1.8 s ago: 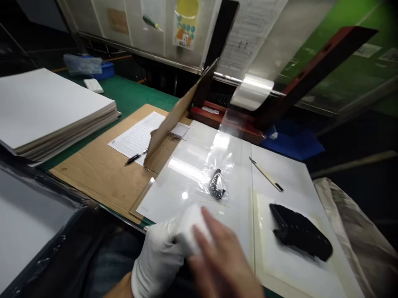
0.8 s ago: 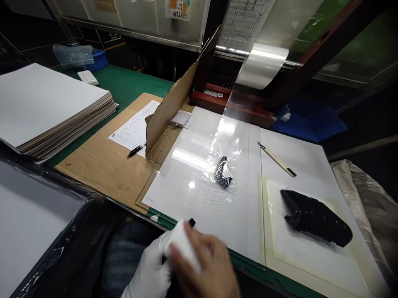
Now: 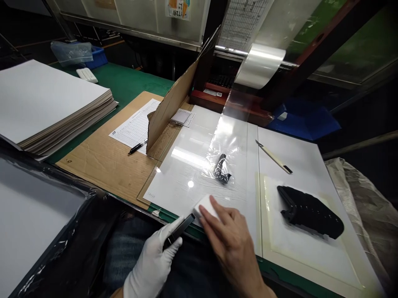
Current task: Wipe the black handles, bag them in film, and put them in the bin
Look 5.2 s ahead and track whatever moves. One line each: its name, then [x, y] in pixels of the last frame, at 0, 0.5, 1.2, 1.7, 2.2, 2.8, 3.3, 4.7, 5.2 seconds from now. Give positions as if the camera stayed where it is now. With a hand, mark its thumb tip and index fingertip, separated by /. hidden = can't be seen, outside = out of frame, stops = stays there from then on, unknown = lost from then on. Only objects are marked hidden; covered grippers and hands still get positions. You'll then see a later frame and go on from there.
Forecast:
white wiping pad: [206, 210] [179, 219] [209, 211] [215, 235] [206, 242] [203, 211] [197, 223] [196, 220] [179, 220]
black plastic handle: [179, 230] [169, 238] [185, 223] [190, 232] [187, 234] [183, 236] [183, 240] [174, 232] hidden
left hand: [181, 237]/[186, 217] [170, 215]/[182, 208] [173, 210]/[185, 205] [185, 223]/[192, 218] unknown
right hand: [199, 233]/[189, 216] [192, 230]/[182, 212] [201, 231]/[196, 211] [219, 238]/[211, 219] [212, 247]/[198, 226] [206, 234]/[201, 215] [210, 232]/[199, 213] [190, 247]/[181, 229] [181, 244]/[170, 228]

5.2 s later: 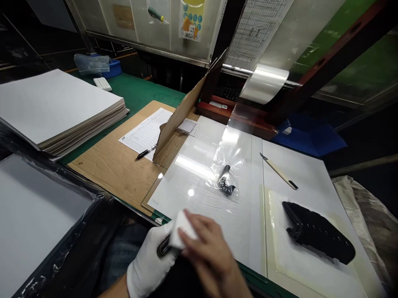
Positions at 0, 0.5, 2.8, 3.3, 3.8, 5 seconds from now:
white wiping pad: [182, 230] [175, 227] hidden [188, 168] stops
black plastic handle: hidden hidden hidden outside hidden [238, 169]
clear film sleeve: [228, 161] [228, 161] [228, 161] [228, 161] [228, 161] [235, 166]
right hand: [186, 255]/[176, 237] [187, 245]/[177, 227] outside unknown

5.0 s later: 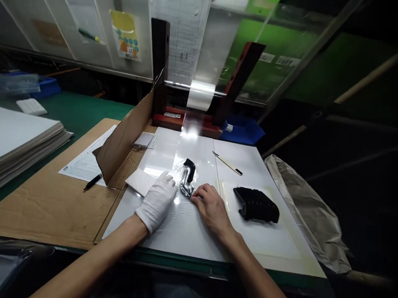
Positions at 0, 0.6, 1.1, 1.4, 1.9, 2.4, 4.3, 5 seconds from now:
black plastic handle: [189, 172] [190, 196] [187, 195] [189, 195] [189, 191] [189, 191] [189, 191] [187, 194]
black plastic handle: [185, 186] [183, 215] [183, 217] [183, 218] [183, 214] stops
cream craft knife: [228, 163] [228, 163] [228, 163] [222, 160] [227, 153] [189, 153] [227, 159] [227, 159]
clear film sleeve: [187, 170] [188, 198] [187, 201] [185, 202] [186, 198] [184, 203] hidden [185, 202]
left hand: [170, 188]/[174, 193] [189, 184]/[191, 183] [194, 191]/[189, 183] [194, 204]/[190, 185] [188, 160]/[187, 141] [181, 152]/[182, 145] unknown
right hand: [194, 199]/[193, 201] [196, 229]/[195, 233] [201, 221]/[199, 221] [223, 163]/[224, 159] [222, 155]/[221, 154] [193, 150]/[189, 151] [203, 177]/[208, 166] [204, 219]/[196, 220]

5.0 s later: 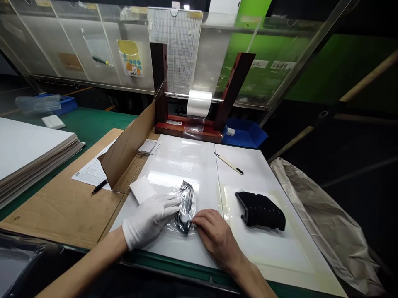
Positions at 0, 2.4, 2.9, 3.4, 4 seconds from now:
black plastic handle: [187, 199] outside hidden hidden hidden
clear film sleeve: [185, 207] outside hidden hidden hidden
left hand: [179, 216]/[182, 221] outside unknown

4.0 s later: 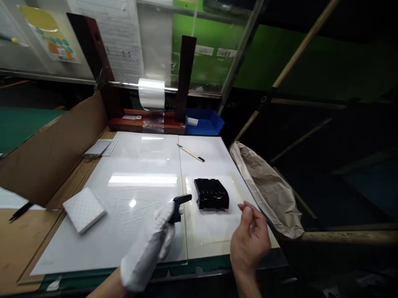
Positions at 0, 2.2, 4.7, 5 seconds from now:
white wiping pad: [84, 209] [115, 260] [102, 265] [130, 246]
black plastic handle: [178, 207] outside outside [94, 272]
left hand: [171, 203]/[182, 218] [82, 292]/[93, 265] [52, 269]/[98, 251] [73, 267]/[104, 252]
right hand: [242, 208]/[240, 202] [90, 291]/[66, 272] [104, 273]/[79, 262] [116, 267]/[101, 251]

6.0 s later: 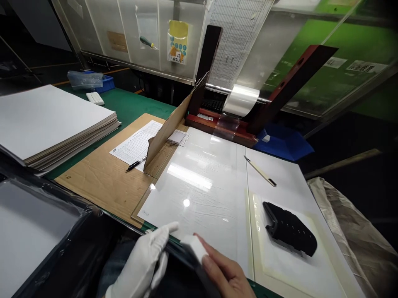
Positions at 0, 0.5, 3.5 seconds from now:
white wiping pad: [195, 251] [188, 241] [176, 241]
black plastic handle: [177, 248] [169, 259] [147, 259]
left hand: [170, 223]/[179, 227] [177, 237]/[181, 238] [163, 250]/[168, 226]
right hand: [197, 251]/[192, 232] [199, 248]/[188, 230] [173, 247]/[164, 228]

